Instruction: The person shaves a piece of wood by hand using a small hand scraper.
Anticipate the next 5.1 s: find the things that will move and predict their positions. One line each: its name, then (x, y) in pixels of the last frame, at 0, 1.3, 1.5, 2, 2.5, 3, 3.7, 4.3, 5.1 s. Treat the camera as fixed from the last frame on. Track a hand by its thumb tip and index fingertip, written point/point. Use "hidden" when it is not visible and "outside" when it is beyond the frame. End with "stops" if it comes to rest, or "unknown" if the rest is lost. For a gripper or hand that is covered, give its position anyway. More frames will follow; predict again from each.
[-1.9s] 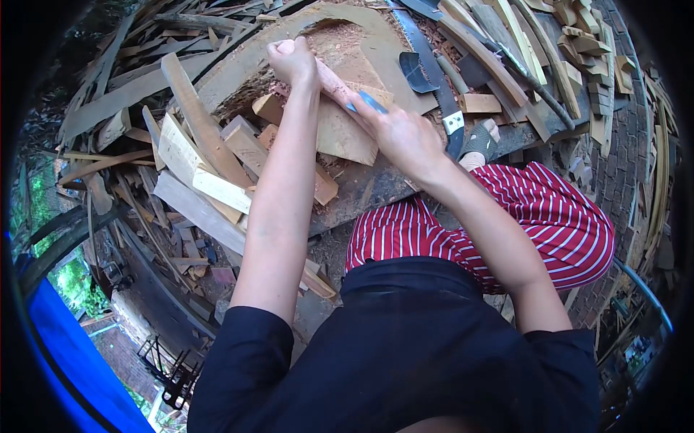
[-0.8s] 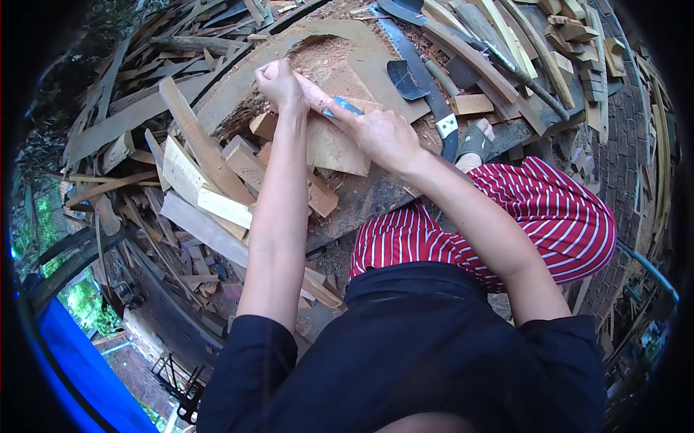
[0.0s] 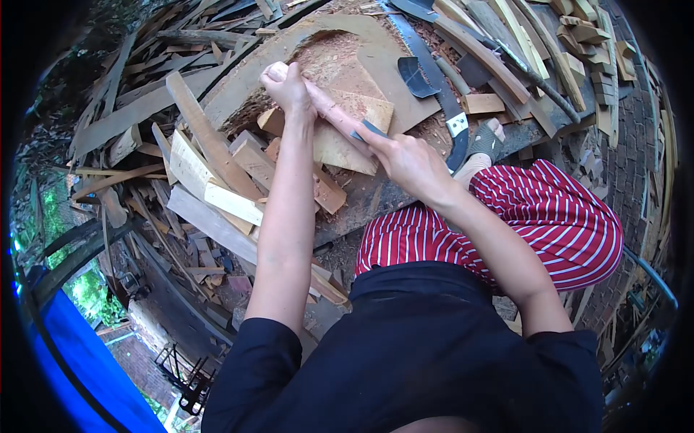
rounded reddish wooden stick: (324, 105) (326, 100) (335, 97) (340, 94) (339, 93) (339, 93) (336, 96) (337, 94) (318, 111)
long-handled metal scraper blade: (412, 160) (403, 149) (422, 174) (418, 171) (417, 166) (413, 156) (427, 162) (421, 160) (428, 175)
left hand: (295, 64)/(277, 64) (301, 57)/(283, 57) (304, 48)/(283, 54) (315, 51)/(296, 53) (313, 51)/(294, 54) (313, 49)/(293, 52) (311, 52)/(288, 57) (312, 52)/(285, 56) (249, 79)/(270, 67)
right hand: (370, 146)/(357, 124) (370, 140)/(351, 115) (398, 160)/(373, 133) (403, 157)/(373, 127) (385, 144)/(365, 118) (380, 140)/(365, 118) (395, 143)/(369, 118) (389, 138)/(362, 113) (373, 150)/(381, 105)

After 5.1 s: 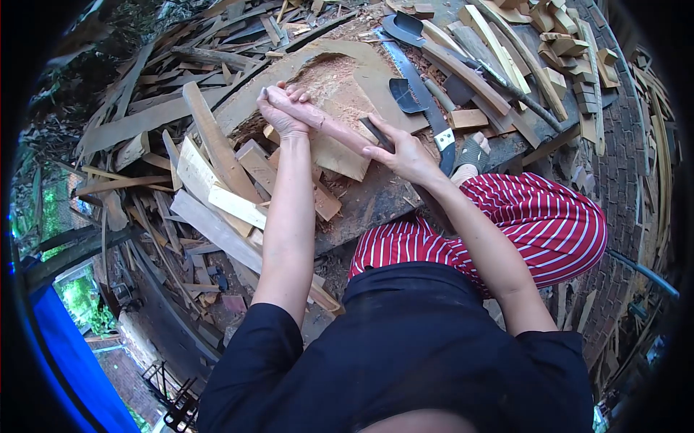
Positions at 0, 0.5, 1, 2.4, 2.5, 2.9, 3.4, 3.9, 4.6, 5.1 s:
long-handled metal scraper blade: (414, 175) (403, 172) (398, 169) (395, 164) (393, 162) (381, 147) (399, 163) (385, 148) (394, 158) (374, 139)
left hand: (260, 90)/(278, 82) (286, 74)/(285, 82) (294, 79)/(288, 82) (298, 77)/(291, 82) (297, 76)/(290, 82) (298, 76)/(291, 82) (300, 80)/(292, 82) (300, 77)/(289, 81) (298, 75)/(290, 80) (293, 72)/(290, 81)
right hand: (364, 152)/(373, 115) (369, 155)/(367, 127) (366, 153)/(360, 132) (362, 153)/(356, 131) (362, 151)/(356, 129) (353, 139)/(344, 118) (360, 147)/(351, 127) (350, 138)/(342, 117) (355, 143)/(349, 124) (343, 130)/(335, 112)

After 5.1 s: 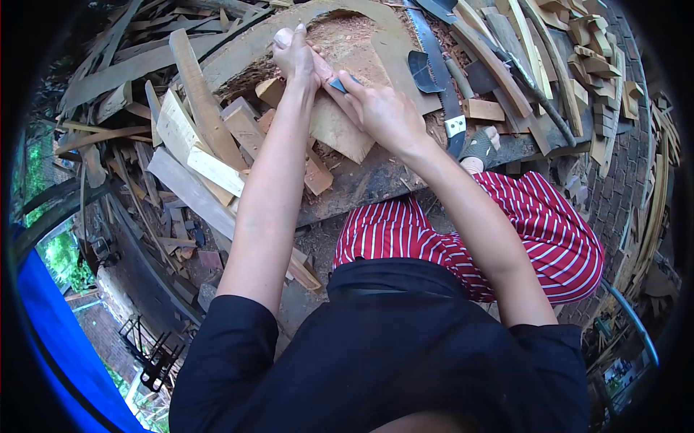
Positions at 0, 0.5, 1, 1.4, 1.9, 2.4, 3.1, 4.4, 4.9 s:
rounded reddish wooden stick: (323, 74) (325, 79) (326, 79) (331, 80) (334, 74) (333, 76) (329, 96) (358, 134) (356, 133)
long-handled metal scraper blade: (386, 118) (391, 131) (389, 125) (416, 165) (412, 161) (407, 151) (420, 131) (385, 135) (376, 109)
left hand: (301, 25)/(295, 36) (302, 29)/(300, 34) (302, 30)/(299, 34) (307, 28)/(301, 33) (307, 31)/(290, 37) (304, 32)/(288, 34) (262, 124)/(270, 104) (358, 108)/(323, 80) (370, 116)/(324, 79)
right hand: (352, 101)/(345, 79) (355, 105)/(349, 86) (357, 103)/(352, 80) (384, 142)/(378, 113) (382, 136)/(375, 107) (378, 128)/(373, 100) (387, 75)/(384, 72) (351, 106)/(352, 75) (342, 89)/(347, 63)

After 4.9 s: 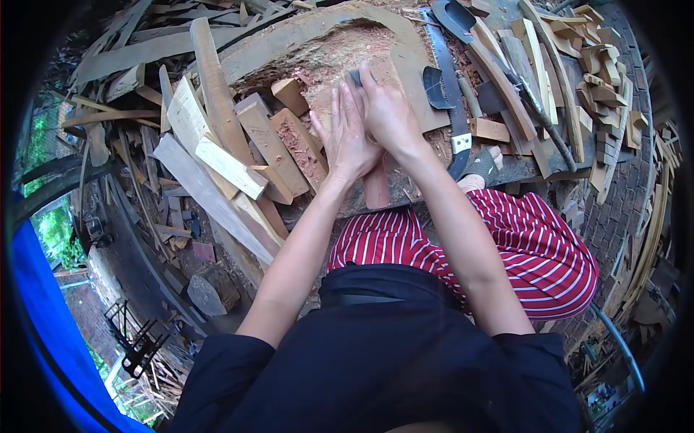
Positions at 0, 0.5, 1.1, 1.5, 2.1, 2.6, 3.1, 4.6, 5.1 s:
long-handled metal scraper blade: (389, 120) (391, 125) (396, 144) (395, 154) (396, 151) (392, 118) (396, 143) (395, 113) (402, 114)
left hand: (382, 126)/(342, 85) (382, 126)/(343, 85) (372, 118)/(342, 85) (373, 119)/(339, 84) (383, 140)/(344, 98) (389, 140)/(344, 97) unknown
right hand: (359, 97)/(366, 72) (362, 102)/(366, 76) (368, 118)/(371, 91) (369, 123)/(374, 94) (368, 120)/(371, 92) (360, 97)/(367, 71) (367, 114)/(369, 87) (365, 89)/(366, 65) (373, 83)/(368, 66)

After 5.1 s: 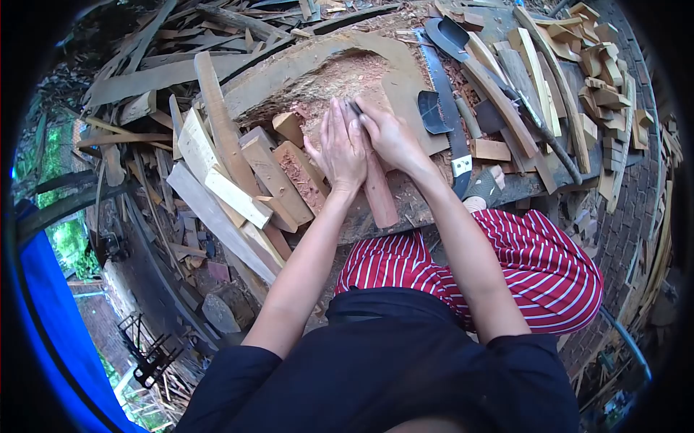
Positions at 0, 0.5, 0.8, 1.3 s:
left hand: (355, 122)/(333, 100) (356, 123)/(334, 101) (365, 130)/(332, 107) (396, 151)/(348, 123)
right hand: (363, 117)/(359, 98) (362, 121)/(357, 101) (359, 116)/(355, 96) (362, 133)/(361, 107)

